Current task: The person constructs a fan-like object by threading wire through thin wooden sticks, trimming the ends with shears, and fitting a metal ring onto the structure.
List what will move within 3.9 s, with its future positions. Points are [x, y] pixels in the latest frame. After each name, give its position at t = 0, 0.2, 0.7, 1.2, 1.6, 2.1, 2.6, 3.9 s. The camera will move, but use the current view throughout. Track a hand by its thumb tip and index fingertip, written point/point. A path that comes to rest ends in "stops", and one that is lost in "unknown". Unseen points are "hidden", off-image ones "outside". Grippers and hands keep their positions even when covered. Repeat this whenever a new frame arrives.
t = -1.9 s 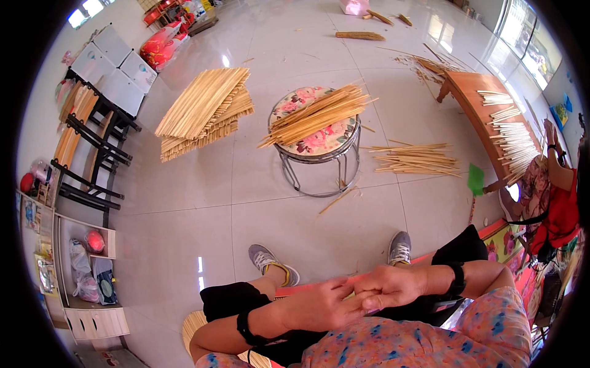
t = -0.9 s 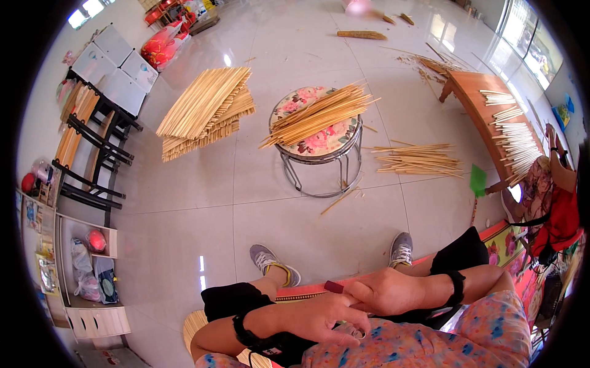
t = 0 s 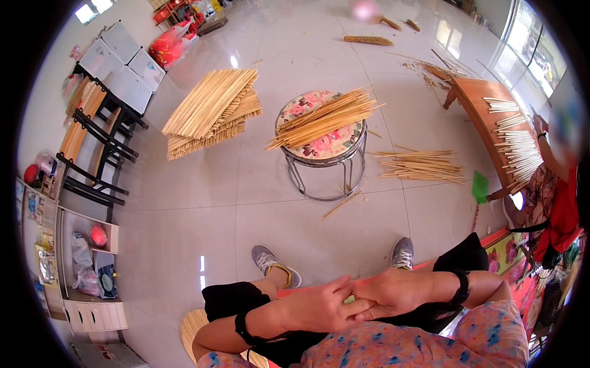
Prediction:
small metal ring: hidden hidden [351, 328] [355, 329] [357, 331] [330, 286] [346, 265] [359, 259]
left hand: [355, 313]/[360, 306] [354, 318]/[358, 306] [349, 338]/[355, 325] [351, 309]/[358, 296] [354, 339]/[360, 329] [331, 297]/[333, 283] [339, 269]/[350, 253] [340, 283]/[344, 280]
right hand: [362, 324]/[361, 305] [354, 309]/[368, 289] [365, 303]/[377, 302] [362, 284]/[374, 298] [358, 311]/[360, 296] [396, 252]/[396, 249] [361, 268]/[352, 254] [360, 270]/[356, 252]

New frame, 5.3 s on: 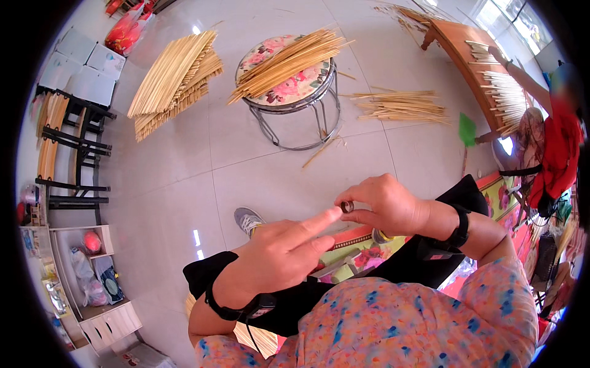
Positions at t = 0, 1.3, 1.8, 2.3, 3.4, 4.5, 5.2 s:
left hand: [318, 247]/[321, 242] [334, 254]/[343, 248] [326, 244]/[328, 240] [330, 244]/[328, 239] [325, 246]/[328, 242] [342, 266]/[346, 265] [330, 242]/[331, 235]
right hand: [347, 222]/[341, 207] [353, 214]/[347, 197] [355, 211]/[342, 195] [351, 229]/[345, 220] [356, 220]/[348, 204] [355, 214]/[349, 202] [357, 227]/[345, 203]

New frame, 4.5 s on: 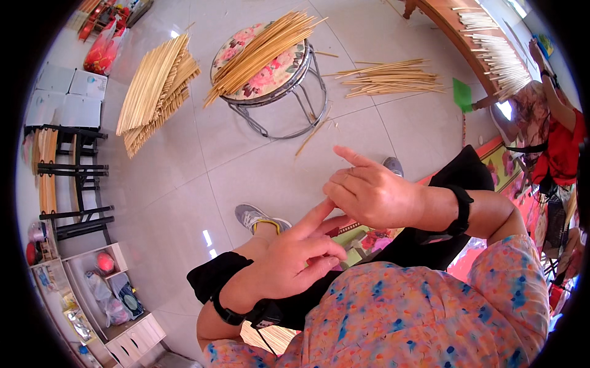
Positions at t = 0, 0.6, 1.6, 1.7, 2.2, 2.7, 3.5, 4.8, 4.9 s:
small metal ring: hidden [337, 201] [343, 200] [337, 216] [317, 219] [319, 225] [318, 222] [325, 234] [328, 226]
left hand: [337, 261]/[341, 260] [323, 236]/[323, 229] [302, 226]/[300, 206] [317, 233]/[322, 212] [310, 225]/[310, 215] [316, 226]/[316, 214] [316, 226]/[312, 215] [314, 242]/[317, 233] [319, 240]/[321, 230]
right hand: [347, 203]/[338, 192] [349, 219]/[332, 195] [338, 219]/[331, 208] [335, 237]/[326, 229] [324, 227]/[311, 222] [325, 227]/[311, 232] [321, 221]/[313, 222] [332, 246]/[318, 229] [328, 237]/[320, 222]

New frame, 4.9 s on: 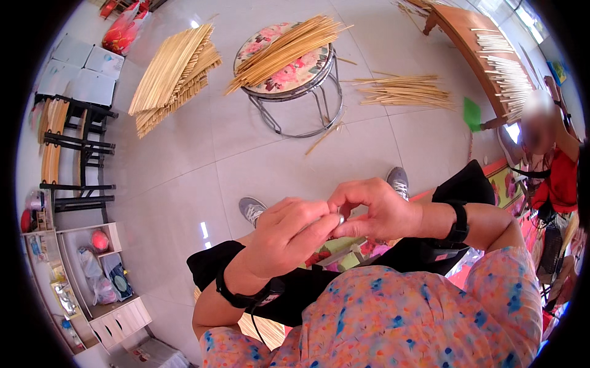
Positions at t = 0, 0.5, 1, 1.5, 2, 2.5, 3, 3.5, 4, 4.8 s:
small metal ring: [339, 218] [368, 224] [339, 282] [333, 223] [328, 180] [327, 198] [326, 200] [331, 197] [334, 195] [336, 194]
left hand: [330, 231]/[334, 220] [372, 265]/[376, 249] [347, 347]/[354, 337] [229, 276]/[232, 275] [267, 262]/[265, 265] [274, 262]/[274, 263] [279, 273]/[274, 271] [253, 280]/[256, 279] [264, 284]/[259, 282] [259, 281]/[262, 282]
right hand: [338, 230]/[332, 214] [353, 193]/[350, 191] [323, 298]/[330, 261] [338, 173]/[327, 154] [333, 189]/[322, 171] [330, 204]/[321, 189] [332, 208]/[320, 192] [334, 203]/[326, 188] [337, 200]/[330, 188] [339, 197]/[331, 186]

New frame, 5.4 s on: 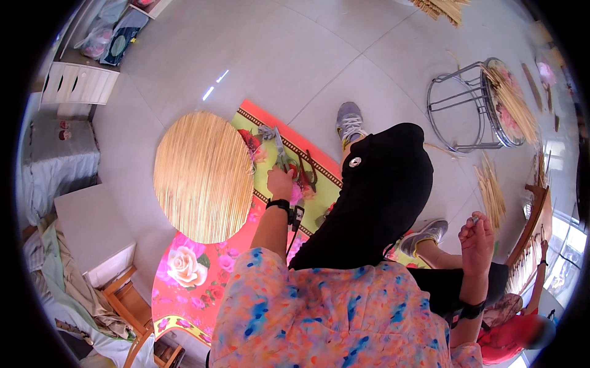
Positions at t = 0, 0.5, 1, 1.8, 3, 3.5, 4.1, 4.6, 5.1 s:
small metal ring: [471, 222] [480, 229] [504, 226] [501, 249] [476, 180] [474, 175] [474, 178] [467, 180] [501, 195]
green-handled scissors: [281, 155] [303, 183] [400, 185] [491, 282] [500, 251] [499, 251] [500, 253] [492, 250] [522, 267]
left hand: [288, 171]/[277, 171] [302, 191]/[303, 191] [306, 177]/[324, 135] [414, 268]/[433, 251] [429, 241]/[436, 222] [430, 230]/[433, 221] [430, 231]/[431, 219] [423, 230]/[426, 217] [436, 252]/[456, 245]
right hand: [479, 221]/[474, 213] [485, 230]/[480, 226] [512, 232]/[505, 221] [504, 256]/[501, 244] [443, 240]/[449, 237] [437, 243]/[443, 240] [438, 246]/[445, 243] [436, 242]/[441, 240] [459, 251]/[463, 248]

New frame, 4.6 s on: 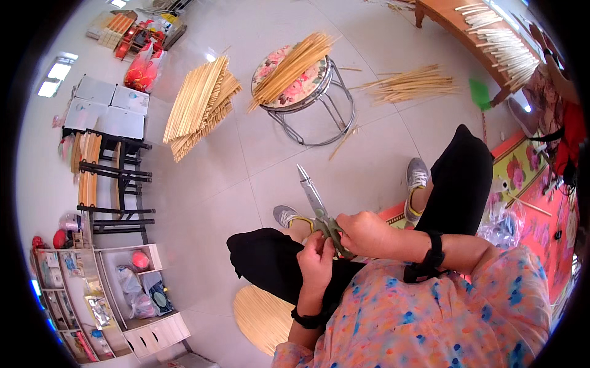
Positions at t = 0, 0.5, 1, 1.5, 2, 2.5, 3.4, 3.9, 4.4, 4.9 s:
small metal ring: [306, 182] [312, 161] [305, 146] [290, 159] [282, 180] [276, 235] [276, 232] [290, 180] [311, 204] [318, 203]
green-handled scissors: [322, 217] [320, 204] [319, 191] [310, 206] [309, 222] [314, 263] [314, 261] [316, 225] [330, 247] [336, 246]
left hand: [329, 240]/[323, 230] [325, 253]/[320, 239] [312, 245]/[298, 227] [307, 251]/[309, 241] [303, 263]/[317, 267] [299, 291]/[317, 302] [302, 288]/[320, 301] [294, 247]/[311, 269] [307, 257]/[324, 276] [306, 264]/[322, 282]
right hand: [343, 235]/[348, 227] [339, 231]/[344, 222] [343, 213]/[347, 213] [338, 232]/[341, 241] [343, 223]/[363, 254] [341, 258]/[354, 288] [340, 257]/[348, 280] [335, 174]/[319, 188] [325, 186]/[290, 205] [326, 203]/[297, 210]

